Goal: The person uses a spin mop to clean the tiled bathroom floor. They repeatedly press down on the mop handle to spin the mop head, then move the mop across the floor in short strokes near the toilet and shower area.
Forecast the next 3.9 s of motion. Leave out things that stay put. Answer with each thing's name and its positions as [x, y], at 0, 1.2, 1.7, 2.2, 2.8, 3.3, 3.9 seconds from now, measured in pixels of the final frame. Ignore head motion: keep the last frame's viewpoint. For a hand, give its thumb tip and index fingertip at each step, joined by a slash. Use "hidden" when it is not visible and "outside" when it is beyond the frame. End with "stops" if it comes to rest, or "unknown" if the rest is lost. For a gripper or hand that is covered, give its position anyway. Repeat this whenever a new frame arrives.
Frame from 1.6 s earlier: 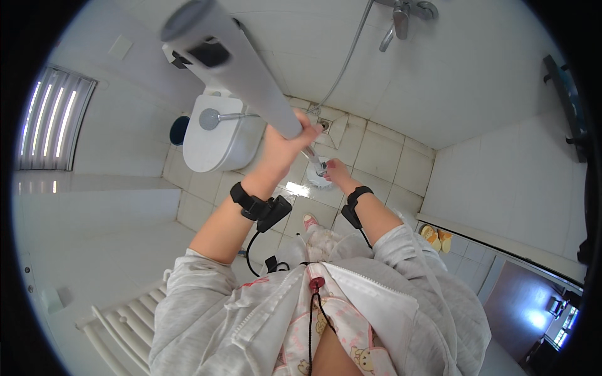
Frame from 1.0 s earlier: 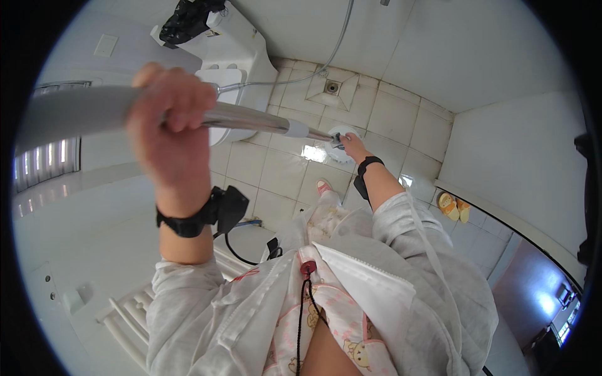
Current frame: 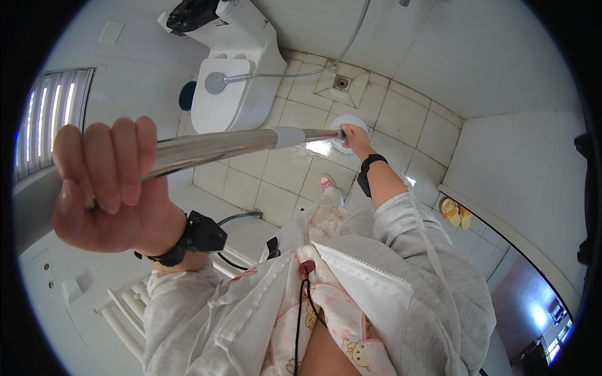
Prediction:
spin mop with grey and steel handle: [245, 143] [239, 141] [222, 141] [228, 119] [251, 109] [287, 79] [325, 52]
left hand: [70, 197]/[77, 198] [50, 220]/[55, 216] [27, 221]/[45, 227] [83, 115]/[88, 137] [183, 76]/[178, 98] [254, 45]/[247, 57] [323, 23]/[317, 16]
right hand: [343, 126]/[343, 132] [347, 118]/[353, 128] [352, 117]/[350, 126] [374, 133]/[374, 139] [392, 142]/[389, 149] [399, 142]/[396, 150] [395, 107]/[391, 110]

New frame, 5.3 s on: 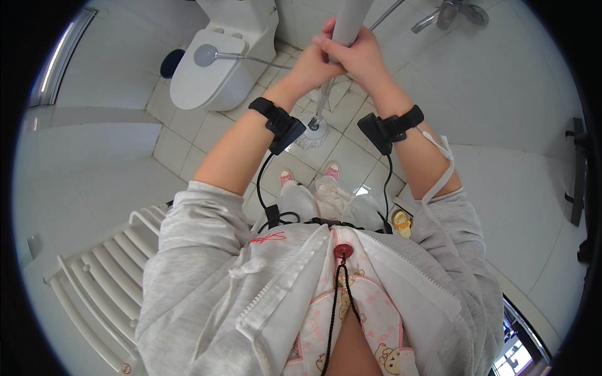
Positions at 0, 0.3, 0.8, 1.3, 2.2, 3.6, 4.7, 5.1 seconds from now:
spin mop with grey and steel handle: [329, 77] [327, 80] [322, 87] [319, 89] [320, 82] [315, 81] [311, 96] [309, 97]
left hand: [350, 68]/[347, 47] [347, 75]/[345, 51] [341, 82]/[337, 63] [334, 86]/[332, 74] [333, 86]/[332, 69] [324, 84]/[321, 73] [318, 92]/[314, 91] [306, 88]/[304, 90]
right hand: [315, 41]/[325, 33] [312, 53]/[320, 46] [311, 69]/[319, 62] [310, 78]/[315, 72] [317, 70]/[324, 58] [310, 72]/[314, 58] [339, 125]/[339, 125] [334, 132]/[334, 132]

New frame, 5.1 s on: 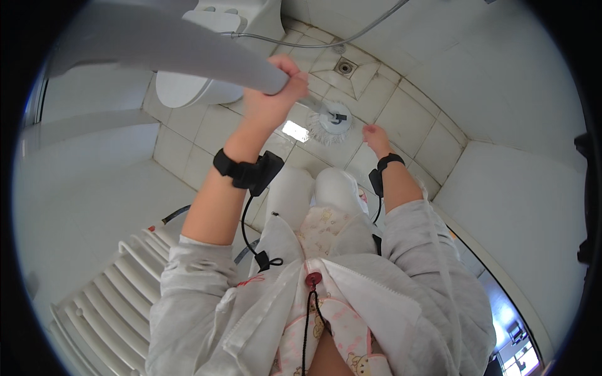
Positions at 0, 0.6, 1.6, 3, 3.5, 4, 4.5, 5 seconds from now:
spin mop with grey and steel handle: [303, 95] [279, 98] [268, 113] [280, 105] [239, 134] [86, 299] [238, 146] [233, 105]
left hand: [297, 78]/[293, 83] [265, 62]/[268, 77] [217, 114]/[228, 109] [286, 89]/[279, 91] [276, 92]/[248, 104] unknown
right hand: [362, 130]/[362, 130] [351, 123]/[353, 115] [326, 122]/[343, 113] [355, 116]/[362, 116] [374, 135]/[376, 139] [334, 127]/[334, 144] [335, 116]/[332, 131] [372, 107]/[376, 109]

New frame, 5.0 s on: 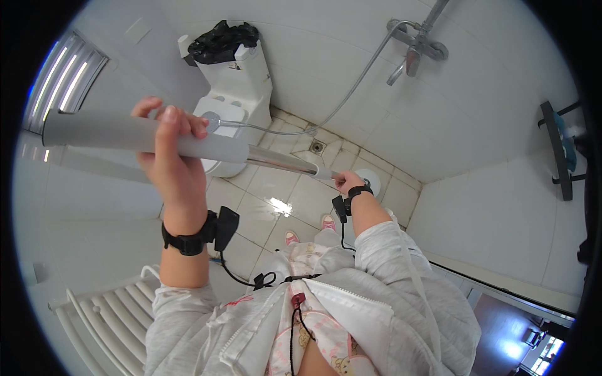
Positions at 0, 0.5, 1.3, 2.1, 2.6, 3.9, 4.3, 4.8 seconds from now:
spin mop with grey and steel handle: [282, 163] [302, 203] [222, 220] [190, 216] [194, 203] [212, 200] [214, 200] [218, 199]
left hand: [168, 118]/[157, 104] [119, 321]/[111, 310] [106, 350]/[115, 352] [137, 368]/[145, 373] [142, 356]/[148, 360] [149, 351]/[156, 352] [148, 347]/[154, 345] [145, 343]/[152, 342]
right hand: [339, 173]/[341, 174] [345, 183]/[349, 183] [296, 149]/[300, 149] [264, 99]/[266, 99] [282, 67]/[286, 68] [296, 69]/[302, 70] [296, 81]/[299, 82] [295, 93]/[298, 95]

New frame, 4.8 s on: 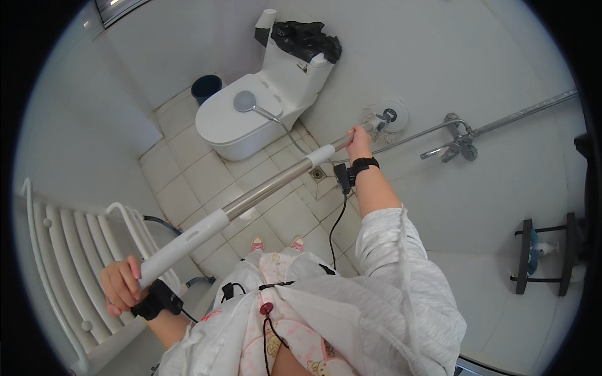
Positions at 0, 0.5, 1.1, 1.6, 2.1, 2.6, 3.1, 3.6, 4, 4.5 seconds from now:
spin mop with grey and steel handle: [277, 182] [271, 188] [285, 180] [286, 184] [282, 186] [279, 183] [298, 170] [295, 170] [286, 180] [280, 184]
left hand: [119, 311]/[126, 310] [110, 334]/[118, 327] [109, 330]/[119, 323] [104, 327]/[115, 323] [110, 331]/[116, 326] [111, 341]/[118, 334] [108, 339]/[117, 332] [105, 327]/[116, 322] [106, 335]/[115, 329] [109, 337]/[117, 330]
right hand: [354, 126]/[356, 128] [385, 99]/[388, 104] [419, 82]/[422, 87] [397, 104]/[398, 107] [374, 116]/[375, 120] [391, 94]/[392, 99] [452, 56]/[453, 62] [432, 71]/[435, 77] [398, 97]/[400, 100] [400, 92]/[402, 95]

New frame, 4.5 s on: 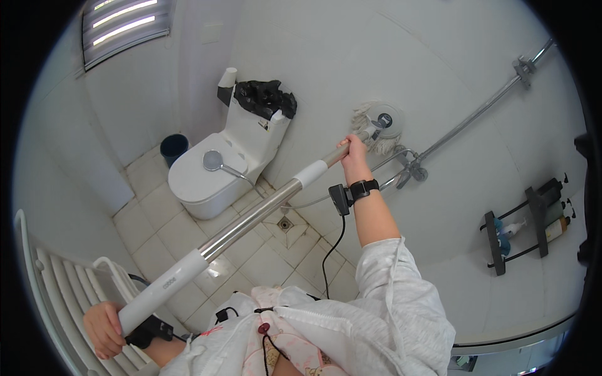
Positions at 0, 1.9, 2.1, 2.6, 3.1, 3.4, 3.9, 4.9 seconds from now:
spin mop with grey and steel handle: [262, 211] [264, 202] [266, 189] [266, 189] [277, 225] [283, 237] [294, 247] [290, 254]
left hand: [106, 358]/[114, 353] [117, 368]/[128, 365] [126, 374]/[135, 368] [146, 372]/[153, 370] outside outside outside [275, 368]/[268, 336]
right hand: [347, 135]/[349, 138] [346, 111]/[348, 112] [352, 91]/[354, 94] [338, 90]/[342, 92] [318, 128]/[320, 130] [313, 151]/[312, 157] [301, 173]/[304, 176] [299, 187]/[304, 186]

